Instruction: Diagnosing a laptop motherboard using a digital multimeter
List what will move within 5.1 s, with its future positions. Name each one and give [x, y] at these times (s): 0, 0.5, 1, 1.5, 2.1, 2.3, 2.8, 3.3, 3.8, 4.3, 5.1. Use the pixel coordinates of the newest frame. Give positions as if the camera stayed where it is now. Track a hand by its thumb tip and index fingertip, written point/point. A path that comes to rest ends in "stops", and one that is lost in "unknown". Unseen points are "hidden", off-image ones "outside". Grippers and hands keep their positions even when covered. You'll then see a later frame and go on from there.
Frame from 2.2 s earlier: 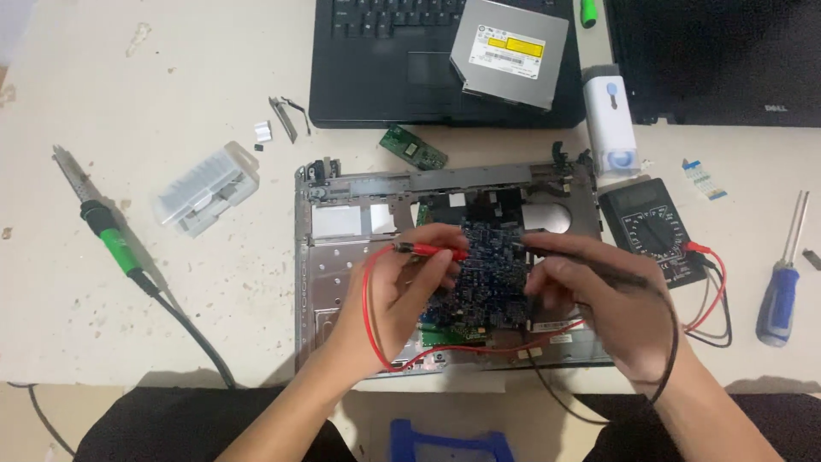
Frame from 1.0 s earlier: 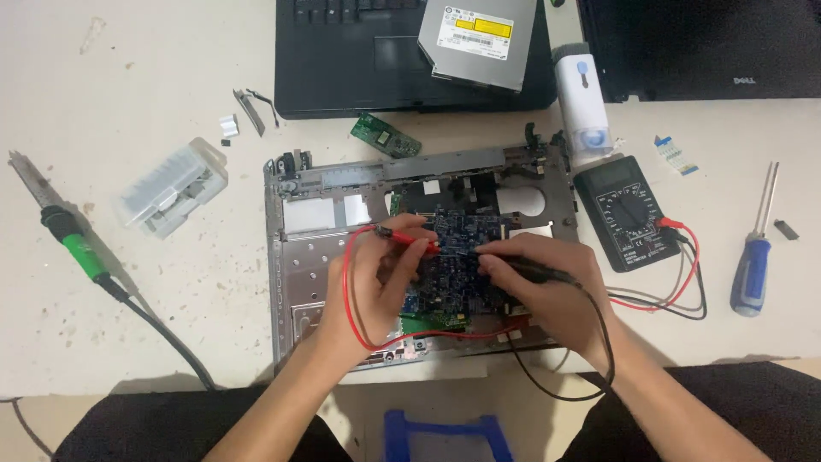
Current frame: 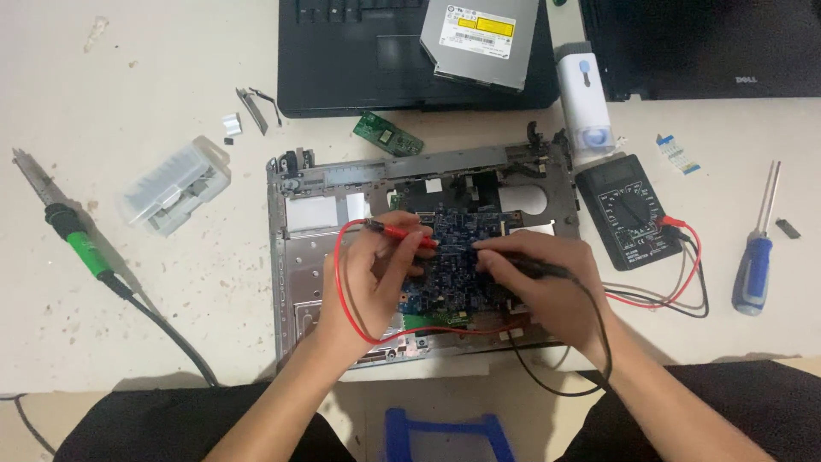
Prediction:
black multimeter probe: [521, 262] [504, 266] [506, 265] [504, 270] [502, 272] [501, 267] [499, 271] [504, 269] [504, 269] [501, 266] [512, 261]
right hand: [485, 250]/[475, 242] [475, 252]/[460, 243] [472, 255]/[462, 243] [465, 261]/[458, 249] [465, 254]/[451, 241] [468, 252]/[453, 237] [464, 259]/[448, 246] [469, 254]/[455, 243] [468, 256]/[458, 243] [469, 252]/[456, 241] [474, 245]/[464, 236]

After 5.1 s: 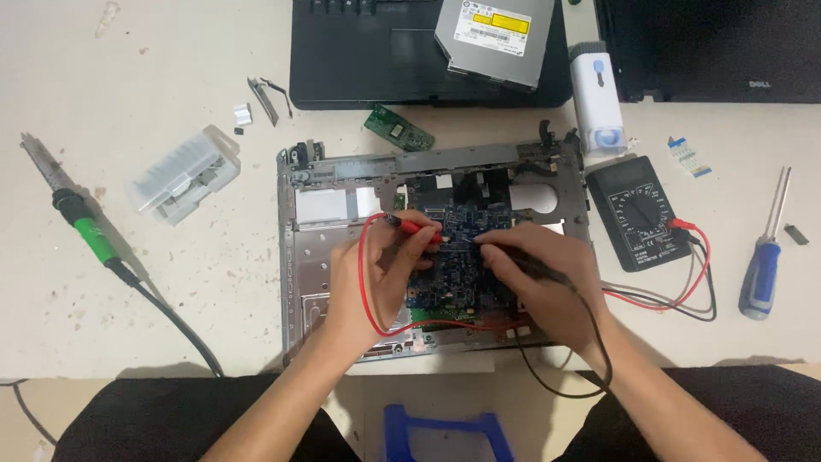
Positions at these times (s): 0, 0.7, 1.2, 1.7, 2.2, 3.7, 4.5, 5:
black multimeter probe: [523, 259] [524, 266] [526, 262] [511, 268] stops
right hand: [486, 242]/[475, 233] [488, 250]/[478, 247] [491, 246]/[477, 240] [481, 265]/[474, 251] [480, 255]/[465, 240] [476, 265]/[466, 251] [471, 264]/[461, 251] [478, 252]/[468, 237]

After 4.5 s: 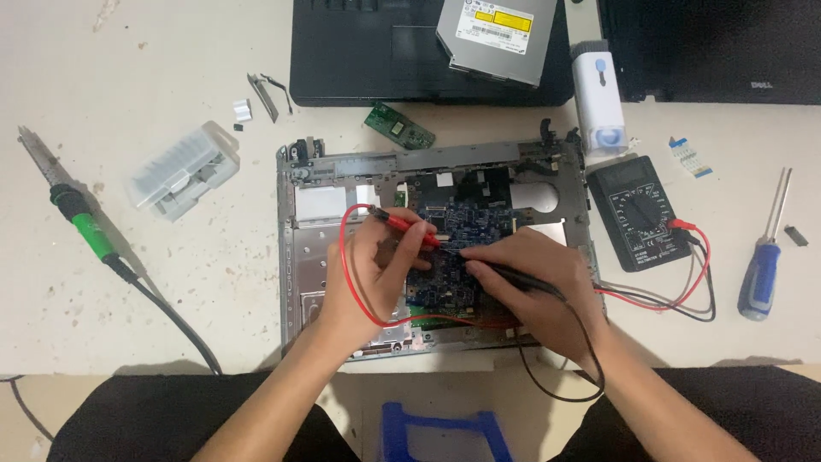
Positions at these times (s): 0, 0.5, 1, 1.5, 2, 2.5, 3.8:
black multimeter probe: [508, 272] [513, 267] [512, 266] [511, 268] [510, 268] [511, 271] [526, 291]
right hand: [471, 263]/[461, 249] [478, 251]/[467, 236] [479, 247]/[466, 234] [479, 248]/[463, 237] [475, 259]/[464, 246] [476, 255]/[459, 241] [480, 289]/[472, 285]

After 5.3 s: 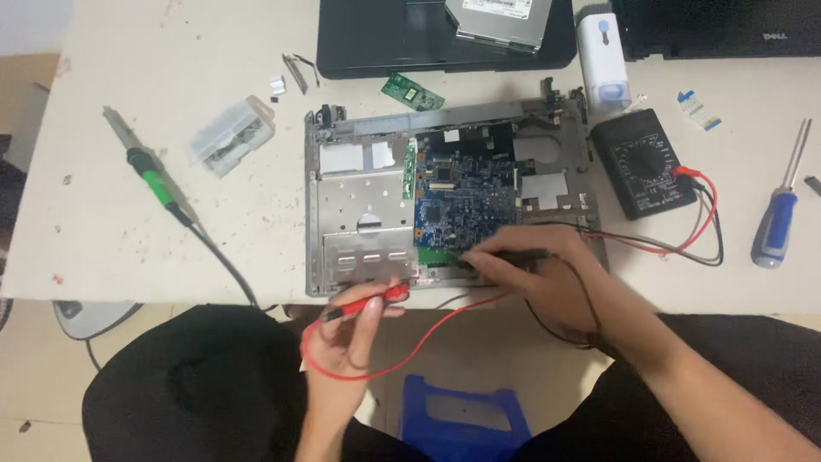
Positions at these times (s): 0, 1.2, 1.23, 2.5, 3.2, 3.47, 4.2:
red multimeter probe: [367, 303] [386, 282] [388, 280] [430, 192] [453, 188] stops
black multimeter probe: [512, 258] [530, 253] [537, 253] [583, 187] [560, 197] stops
left hand: [376, 303]/[389, 291] [399, 276]/[403, 263] [400, 274]/[405, 260] [441, 190]/[438, 225] [470, 189]/[473, 184] stops
right hand: [468, 255]/[466, 286] [490, 251]/[474, 242] [492, 249]/[476, 239] [550, 173]/[531, 192] [530, 184]/[513, 196] stops

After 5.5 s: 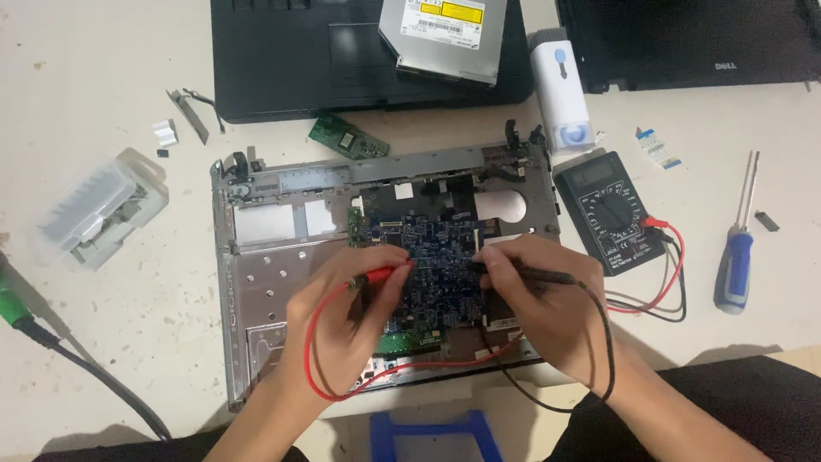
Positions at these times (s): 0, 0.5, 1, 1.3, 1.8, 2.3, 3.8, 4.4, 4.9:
red multimeter probe: [382, 273] [376, 269] [376, 272] [376, 271] [373, 275] [390, 279] [406, 277] [432, 284] [444, 280]
black multimeter probe: [526, 272] [529, 265] [525, 263] [522, 267] [517, 266] [519, 262] [535, 252] stops
left hand: [400, 273]/[400, 262] [395, 267]/[399, 260] [394, 271]/[398, 263] [395, 272]/[398, 263] [392, 273]/[398, 263] [411, 279]/[409, 264] [420, 279]/[424, 261] [446, 288]/[451, 270] [458, 287]/[464, 269]
right hand: [495, 250]/[476, 262] [499, 245]/[480, 256] [497, 241]/[475, 254] [491, 246]/[471, 255] [484, 249]/[468, 252] [489, 243]/[474, 250] [504, 236]/[495, 250] stops

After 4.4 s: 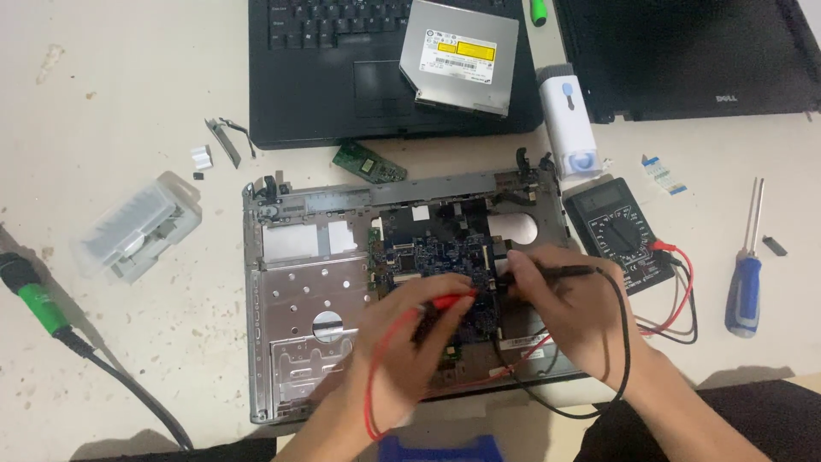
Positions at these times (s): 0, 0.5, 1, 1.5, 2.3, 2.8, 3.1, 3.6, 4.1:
red multimeter probe: [448, 302] [459, 298] [459, 302] [458, 298] [457, 297] [452, 297] [443, 294] [366, 269] [373, 275]
black multimeter probe: [548, 272] [550, 272] [556, 268] [554, 269] [569, 252] [561, 240] [553, 242] [554, 259] [533, 268]
left hand: [461, 306]/[466, 288] [472, 305]/[479, 287] [471, 304]/[477, 289] [470, 302]/[477, 284] [470, 299]/[476, 284] [468, 301]/[470, 287] [458, 297]/[466, 285] [386, 266]/[394, 284] [402, 274]/[401, 262]
right hand: [516, 258]/[507, 276] [521, 257]/[511, 275] [526, 254]/[515, 268] [522, 255]/[512, 272] [537, 237]/[524, 265] [533, 224]/[524, 240] [523, 227]/[517, 245] [521, 242]/[506, 249] [492, 254]/[488, 270]

